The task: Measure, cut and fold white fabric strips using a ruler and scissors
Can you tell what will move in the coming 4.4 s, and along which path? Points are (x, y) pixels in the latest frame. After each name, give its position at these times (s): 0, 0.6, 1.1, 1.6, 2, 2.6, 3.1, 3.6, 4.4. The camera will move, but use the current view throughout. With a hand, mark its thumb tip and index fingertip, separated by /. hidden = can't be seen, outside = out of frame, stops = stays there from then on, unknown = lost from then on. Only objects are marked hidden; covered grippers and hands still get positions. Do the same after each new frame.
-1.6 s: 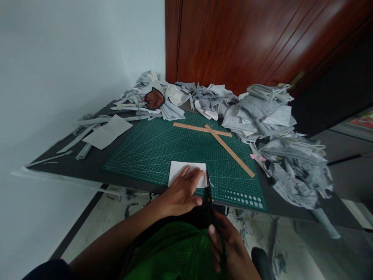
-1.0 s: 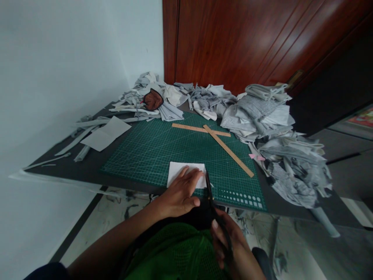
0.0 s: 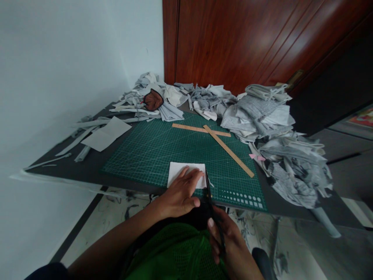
black scissors: (212, 213) (249, 229) (245, 231) (263, 239) (237, 174) (238, 169) stops
left hand: (199, 210)/(208, 174) (215, 216)/(210, 183) (205, 183)/(204, 187) (206, 190)/(206, 189) (209, 185)/(207, 189) (205, 184)/(208, 188) (202, 180)/(207, 186) (202, 181)/(207, 181) (203, 183)/(210, 181)
right hand: (210, 218)/(207, 207) (248, 241)/(242, 231) (252, 246)/(243, 229) (260, 249)/(258, 231) (245, 191)/(237, 181) (214, 184)/(208, 180) (205, 185)/(203, 182) (211, 183)/(200, 182) (216, 194)/(204, 184)

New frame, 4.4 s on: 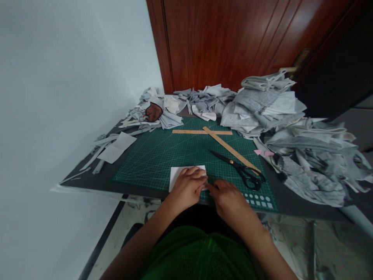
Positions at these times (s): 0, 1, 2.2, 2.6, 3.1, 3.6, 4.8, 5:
black scissors: (240, 167) (240, 167) (230, 162) (230, 163) (238, 152) (231, 121) (229, 130) (229, 130)
white fabric rectangle: (188, 177) (188, 177) (197, 164) (203, 148) (203, 148) (202, 149) (199, 149) (199, 143)
left hand: (203, 184)/(210, 182) (202, 199)/(209, 170) (195, 170)/(197, 155) (202, 149)/(203, 141) (202, 146)/(204, 138) (202, 145)/(200, 141) (194, 150)/(193, 143) (199, 138)/(195, 145)
right hand: (218, 195)/(205, 186) (207, 202)/(201, 189) (226, 166)/(228, 157) (233, 166)/(233, 166) (243, 157)/(241, 156) (232, 123)/(229, 126) (204, 142)/(201, 142) (203, 133)/(202, 134)

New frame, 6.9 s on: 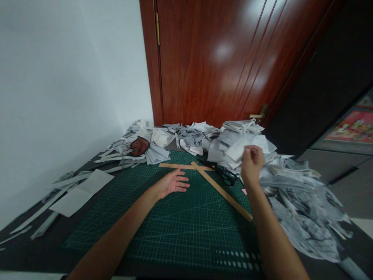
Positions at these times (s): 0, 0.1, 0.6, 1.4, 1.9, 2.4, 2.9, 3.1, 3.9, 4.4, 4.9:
white fabric rectangle: (238, 149) (264, 151) (270, 163) hidden hidden hidden hidden hidden hidden hidden hidden
long white fabric strip: hidden hidden hidden (246, 186) (235, 163) (238, 159) (195, 188) (192, 187) (180, 196) (190, 189) (189, 189)
wide wooden ruler: (220, 189) (220, 189) (220, 189) (220, 189) (220, 189) (220, 189) (220, 189) (220, 189) (220, 189) (212, 181) (215, 182)
left hand: (179, 167)/(185, 174) (180, 168)/(185, 174) (183, 169)/(185, 174) (188, 172)/(187, 177) (192, 177)/(192, 180) (194, 178)/(193, 179) (198, 181)/(197, 178) (194, 175)/(194, 179) (187, 185)/(187, 182) (189, 191)/(190, 193) (192, 204)/(194, 191)
right hand: (247, 150)/(245, 147) (274, 152)/(273, 149) (265, 162)/(282, 163) (248, 171)/(245, 173) (238, 154)/(236, 153) (248, 151)/(246, 153) (201, 165)/(204, 171) (199, 168)/(202, 174) (191, 186)/(186, 188) (205, 180)/(205, 178) (203, 177)/(202, 181)

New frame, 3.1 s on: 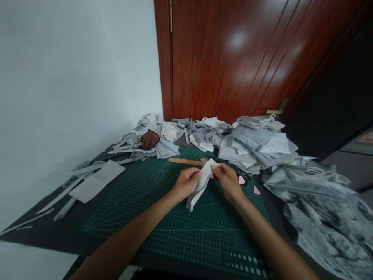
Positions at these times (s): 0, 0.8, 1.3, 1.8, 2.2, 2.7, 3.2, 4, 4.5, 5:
long white fabric strip: (202, 184) (189, 191) (199, 185) (199, 185) (184, 192) (187, 193) (192, 203) (190, 197) (185, 197) (185, 197)
wide wooden ruler: (204, 161) (204, 161) (223, 179) (221, 178) (208, 207) (210, 200) (205, 196) (213, 206) (211, 209) (211, 209)
left hand: (205, 172)/(204, 175) (196, 181)/(196, 178) (198, 188)/(199, 190) (201, 201)/(204, 188) (203, 236)/(200, 208) (200, 233)/(187, 202) (200, 240)/(193, 208) (188, 217)/(177, 194) (200, 230)/(197, 203) (208, 231)/(197, 203)
right hand: (211, 165)/(213, 171) (201, 183)/(195, 184) (216, 177)/(215, 176) (214, 175)/(212, 178) (195, 200)/(194, 205) (200, 196)/(198, 194) (201, 193)/(195, 195) (203, 202)/(200, 203) (205, 195)/(200, 199) (205, 194)/(200, 199)

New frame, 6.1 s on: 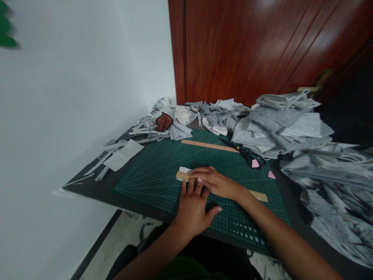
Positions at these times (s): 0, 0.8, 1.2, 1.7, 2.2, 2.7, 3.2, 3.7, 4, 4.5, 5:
long white fabric strip: (188, 171) (188, 171) (188, 171) (188, 171) (188, 171) (188, 171) (203, 175) (202, 179) (203, 179) (202, 179) (200, 175)
wide wooden ruler: (219, 186) (219, 185) (219, 186) (219, 186) (219, 186) (219, 186) (220, 184) (224, 178) (225, 177) (218, 179) (218, 182)
left hand: (221, 209)/(211, 186) (183, 178)/(189, 178) (182, 180)/(188, 175) (178, 178)/(186, 175) (177, 179)/(184, 174) (209, 203)/(208, 184) (210, 205)/(208, 184) (210, 205)/(210, 185) (211, 207)/(210, 186) (211, 208)/(209, 186) (204, 191)/(194, 189)
right hand: (199, 180)/(189, 180) (206, 181)/(198, 180) (208, 182)/(199, 183) (208, 183)/(200, 184) (208, 183)/(199, 183) (206, 184)/(200, 183) (211, 183)/(210, 179) (213, 179)/(214, 176) (213, 177)/(215, 175) (207, 175)/(208, 176) (209, 184)/(204, 183)

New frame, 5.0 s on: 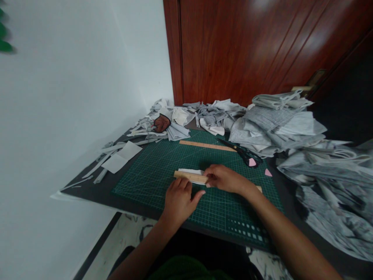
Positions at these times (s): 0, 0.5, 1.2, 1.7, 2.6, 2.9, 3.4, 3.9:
wide wooden ruler: (216, 181) (220, 182) (219, 182) (220, 158) (210, 156) (213, 175) (219, 179) (218, 182)
left hand: (202, 191)/(193, 189) (201, 190)/(193, 188) (199, 189)/(189, 187) (191, 184)/(190, 183) (174, 168)/(170, 182) (178, 169)/(173, 182) (176, 177)/(179, 173) (173, 177)/(179, 170)
right hand: (208, 184)/(203, 182) (210, 184)/(210, 185) (212, 182)/(210, 184) (219, 148)/(222, 151) (206, 166)/(210, 162) (205, 174)/(199, 167) (211, 180)/(209, 181) (209, 179)/(208, 182)

